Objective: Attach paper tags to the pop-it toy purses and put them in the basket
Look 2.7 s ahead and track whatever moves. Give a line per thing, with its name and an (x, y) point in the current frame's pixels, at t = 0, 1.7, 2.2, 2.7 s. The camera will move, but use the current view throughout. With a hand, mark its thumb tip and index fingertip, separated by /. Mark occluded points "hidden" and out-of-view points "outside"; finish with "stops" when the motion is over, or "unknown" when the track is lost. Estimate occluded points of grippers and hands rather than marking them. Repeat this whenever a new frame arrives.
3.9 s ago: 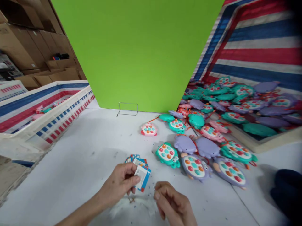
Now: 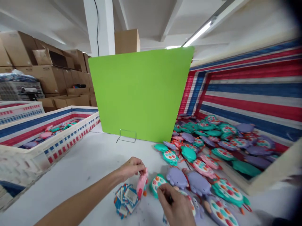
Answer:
pink pop-it purse: (142, 183) hidden hidden (163, 216)

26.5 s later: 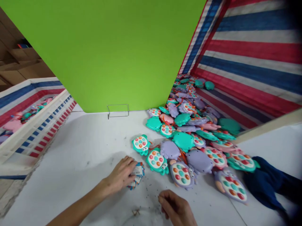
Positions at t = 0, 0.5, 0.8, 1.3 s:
blue and white paper tag: (137, 170) (138, 174) (141, 182) (150, 190)
left hand: (134, 176)/(140, 168) (134, 179)/(136, 167) (137, 178)/(137, 185) (147, 189)/(144, 197)
right hand: (156, 193)/(156, 200) (143, 177)/(142, 183) (146, 184)/(146, 189) (163, 199)/(162, 205)

